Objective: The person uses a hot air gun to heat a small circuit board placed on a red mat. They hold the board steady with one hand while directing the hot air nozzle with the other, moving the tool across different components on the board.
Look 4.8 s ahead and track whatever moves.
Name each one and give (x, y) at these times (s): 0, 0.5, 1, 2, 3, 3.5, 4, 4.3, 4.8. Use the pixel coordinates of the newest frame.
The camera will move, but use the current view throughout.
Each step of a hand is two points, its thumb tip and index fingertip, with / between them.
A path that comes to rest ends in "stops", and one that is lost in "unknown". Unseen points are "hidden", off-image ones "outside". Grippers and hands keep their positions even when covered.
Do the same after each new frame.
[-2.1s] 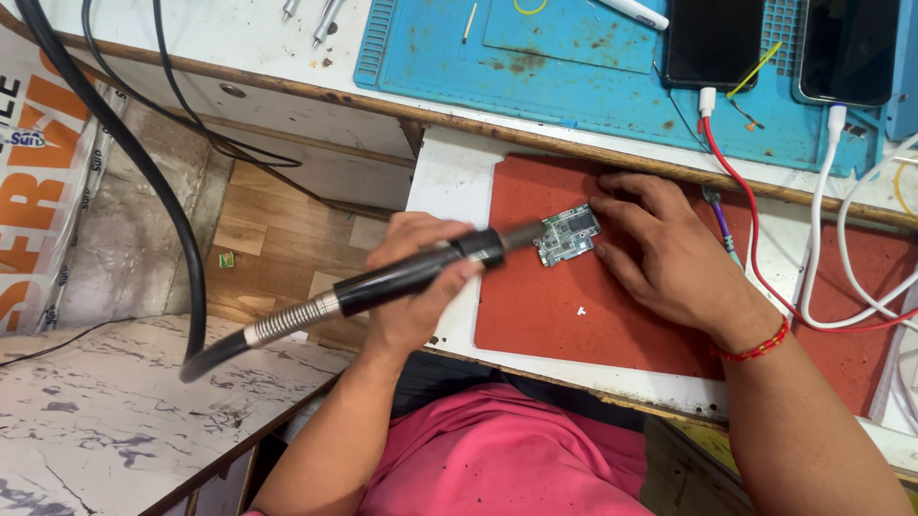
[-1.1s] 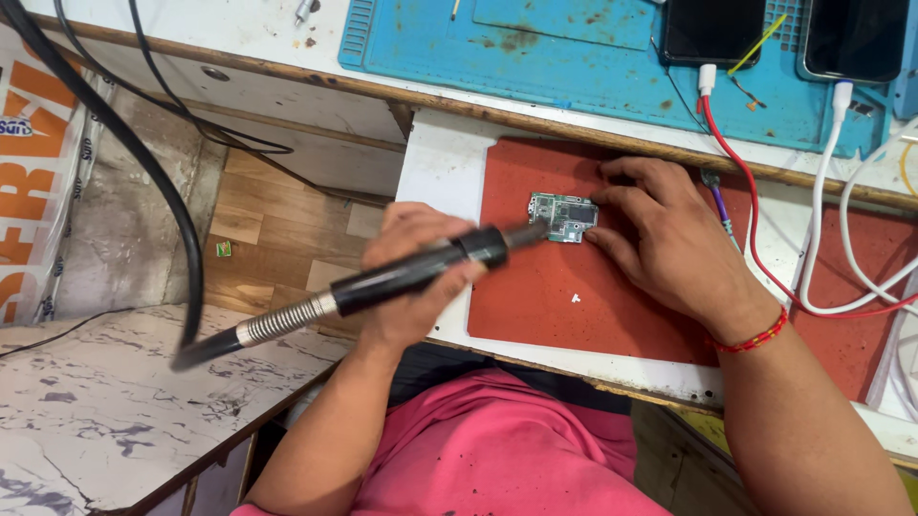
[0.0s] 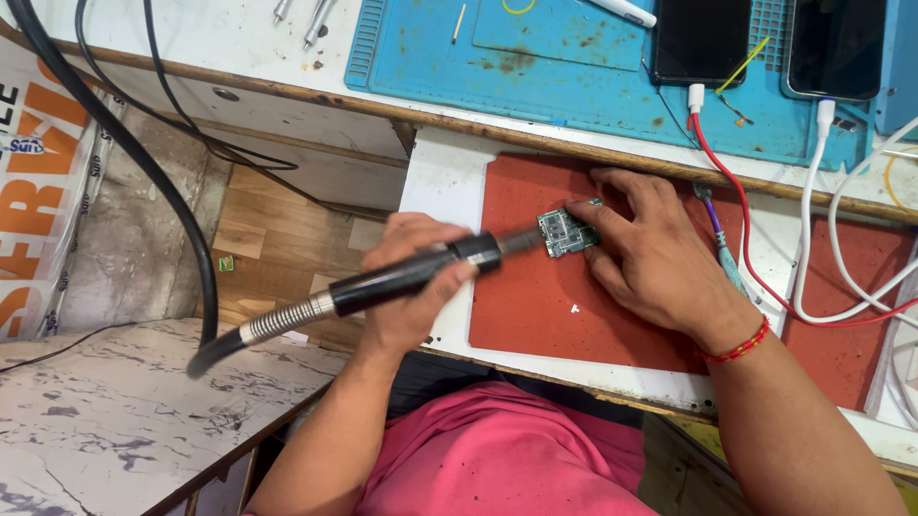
black hot air gun: (416, 275) (419, 285) (423, 293) (418, 271) (412, 271) (412, 279) (421, 291) (415, 273) (417, 266)
small green circuit board: (571, 229) (569, 226) (566, 230) (552, 246) (570, 228) (570, 228) (564, 230) (563, 234) (554, 238)
right hand: (595, 255)/(571, 204) (600, 245)/(591, 191) (598, 239)/(589, 197) (587, 250)/(580, 212) (587, 264)/(578, 198) (586, 257)/(584, 198) (599, 240)/(592, 197) (595, 243)/(586, 197) (587, 250)/(583, 207)

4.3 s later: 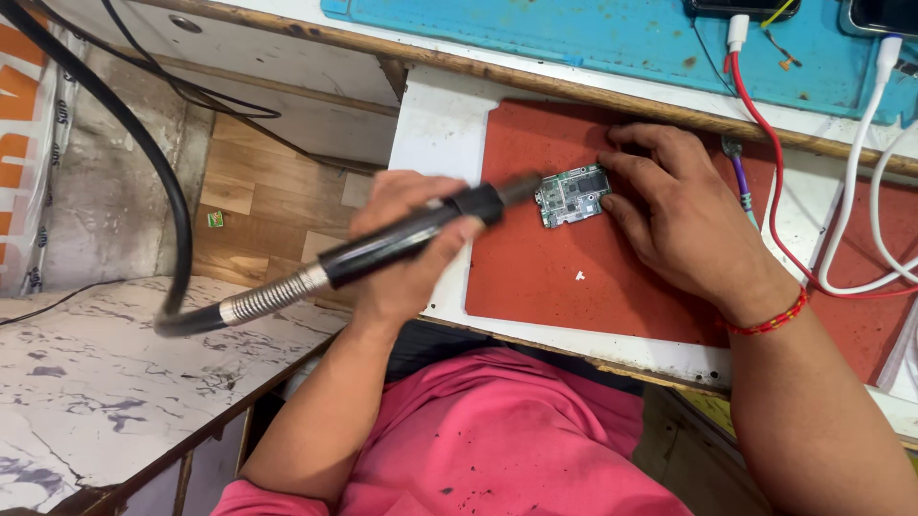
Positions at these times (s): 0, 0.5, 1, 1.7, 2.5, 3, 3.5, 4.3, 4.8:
black hot air gun: (410, 236) (412, 229) (414, 235) (421, 241) (413, 234) (407, 229) (399, 225) (421, 254) (417, 254)
small green circuit board: (572, 195) (562, 200) (559, 203) (554, 205) (556, 207) (577, 191) (577, 189) (572, 197) (570, 194)
left hand: (481, 231)/(458, 190) (484, 235)/(467, 196) (489, 242)/(471, 198) (493, 241)/(475, 196) (477, 222)/(457, 184) (471, 220)/(455, 188) (476, 217)/(456, 181) (487, 255)/(478, 220) (481, 246)/(466, 209)
right hand: (607, 205)/(600, 154) (598, 213)/(596, 165) (593, 216)/(593, 171) (592, 219)/(592, 171) (593, 218)/(596, 172) (587, 225)/(584, 159) (603, 212)/(588, 153) (606, 220)/(589, 157) (612, 210)/(589, 154)

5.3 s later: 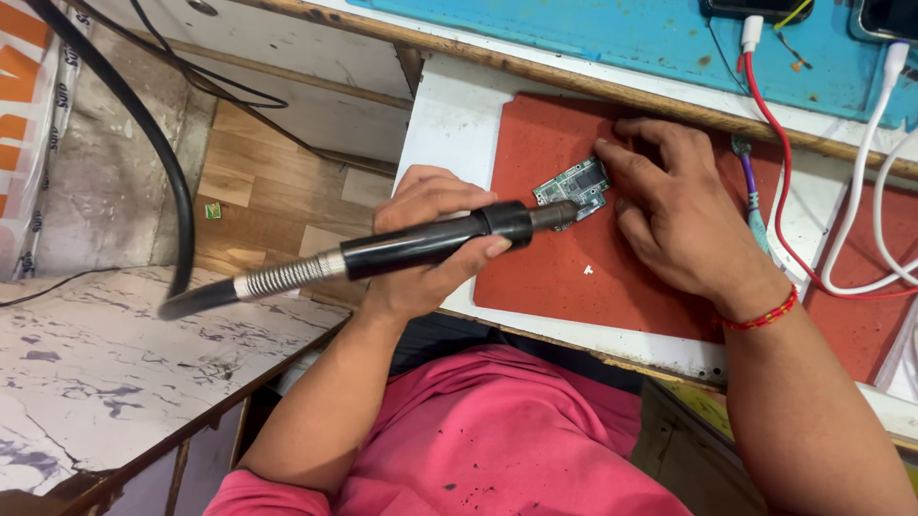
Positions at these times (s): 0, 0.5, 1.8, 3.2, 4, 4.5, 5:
black hot air gun: (435, 242) (441, 236) (432, 227) (437, 240) (422, 218) stops
small green circuit board: (572, 191) (570, 202) (595, 185) (593, 191) (594, 183) (591, 188) (573, 195)
left hand: (498, 231)/(481, 195) (507, 247)/(493, 204) (506, 236)/(492, 197) (505, 236)/(488, 197) (489, 214)/(471, 182) (498, 226)/(479, 193) (500, 225)/(482, 196)
right hand: (633, 206)/(600, 148) (606, 210)/(599, 166) (607, 221)/(602, 154) (615, 218)/(597, 160) (605, 211)/(611, 143) (624, 204)/(614, 153) (605, 210)/(602, 157)

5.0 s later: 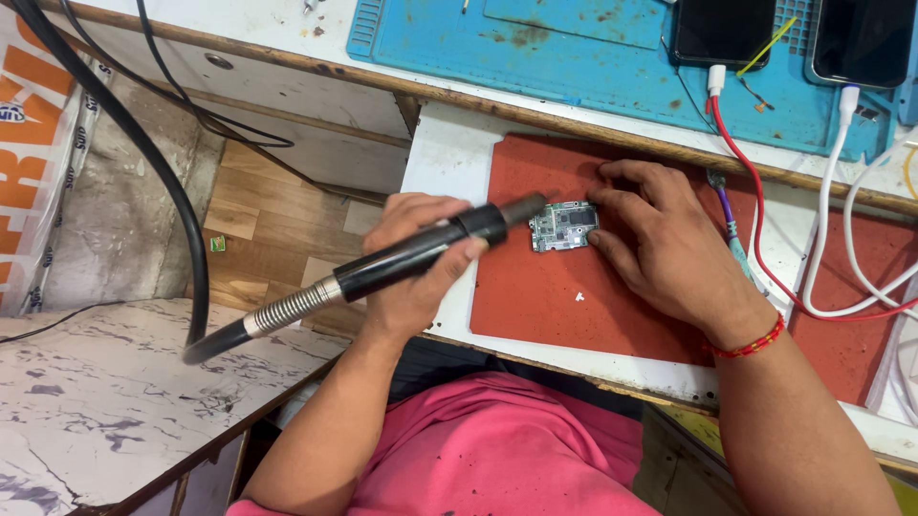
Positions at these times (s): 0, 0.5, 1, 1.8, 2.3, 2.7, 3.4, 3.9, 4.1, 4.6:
small green circuit board: (564, 226) (566, 224) (571, 218) (580, 221) (583, 241) (587, 233) (563, 235) (562, 241) (562, 241) (565, 221)
left hand: (493, 257)/(476, 229) (490, 261)/(474, 225) (487, 261)/(471, 227) (483, 253)/(465, 222) (488, 252)/(472, 221) (495, 258)/(476, 219) (494, 255)/(473, 218) (474, 251)/(459, 222) (481, 252)/(463, 224) (481, 247)/(461, 220)
right hand: (595, 240)/(590, 190) (602, 236)/(597, 194) (607, 232)/(601, 188) (599, 251)/(596, 183) (611, 254)/(598, 193) (625, 239)/(617, 199) (599, 249)/(599, 208) (566, 291)/(606, 255) (573, 287)/(579, 195) (577, 263)/(582, 181)

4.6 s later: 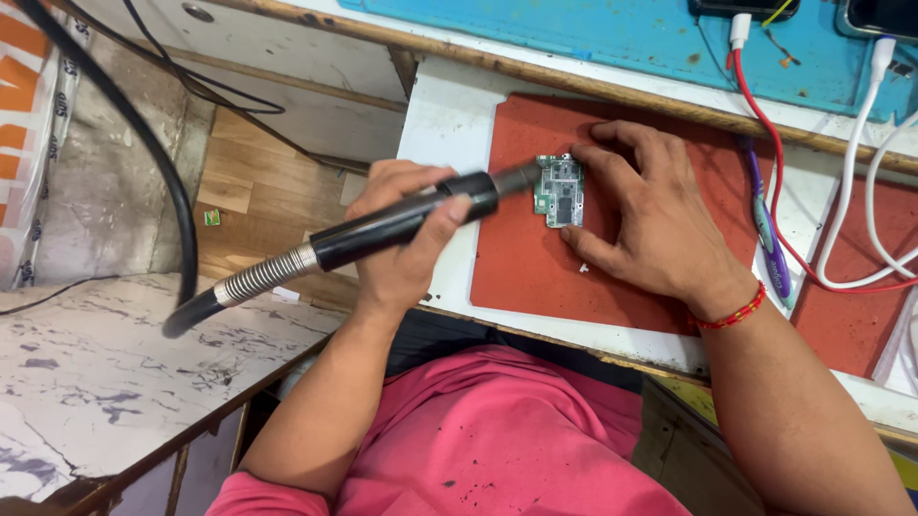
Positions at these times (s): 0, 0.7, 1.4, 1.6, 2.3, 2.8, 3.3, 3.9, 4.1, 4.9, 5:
black hot air gun: (404, 222) (409, 221) (423, 231) (416, 244) (424, 246) (421, 243) (427, 242) (410, 221) (415, 225) (426, 247) (422, 239)
small green circuit board: (559, 191) (563, 189) (562, 199) (564, 199) (561, 201) (580, 184) stops
left hand: (474, 217)/(453, 190) (481, 221)/(459, 190) (478, 222)/(459, 188) (475, 226)/(456, 195) (482, 234)/(465, 198) (485, 231)/(462, 194) (490, 232)/(470, 197) (481, 222)/(459, 189) (482, 225)/(460, 190) (491, 241)/(471, 200) (489, 236)/(466, 196)
right hand: (573, 234)/(578, 148) (593, 227)/(580, 147) (589, 238)/(576, 156) (599, 234)/(578, 156) (603, 235)/(568, 174) (616, 202)/(594, 158) (616, 188)/(609, 141) (615, 191)/(606, 146) (618, 185)/(609, 142) stops

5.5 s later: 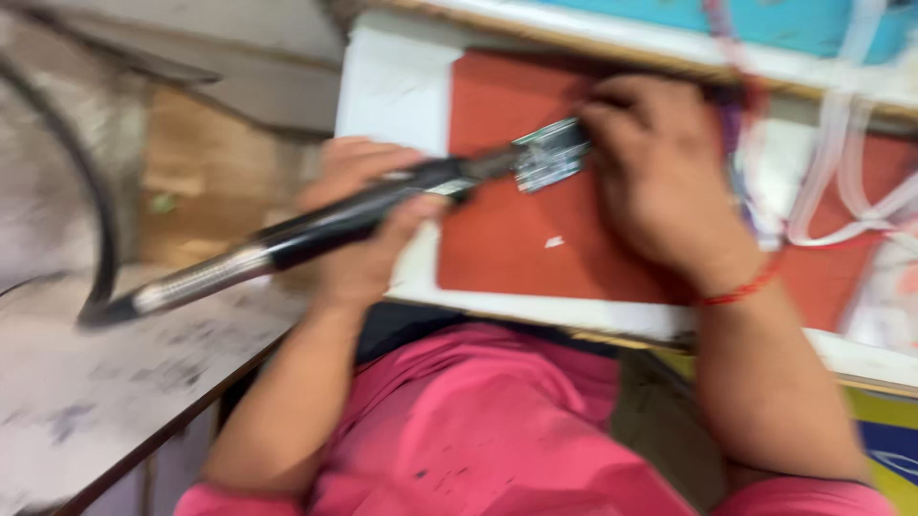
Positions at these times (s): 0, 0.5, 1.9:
black hot air gun: (364, 214) (348, 213) (384, 220)

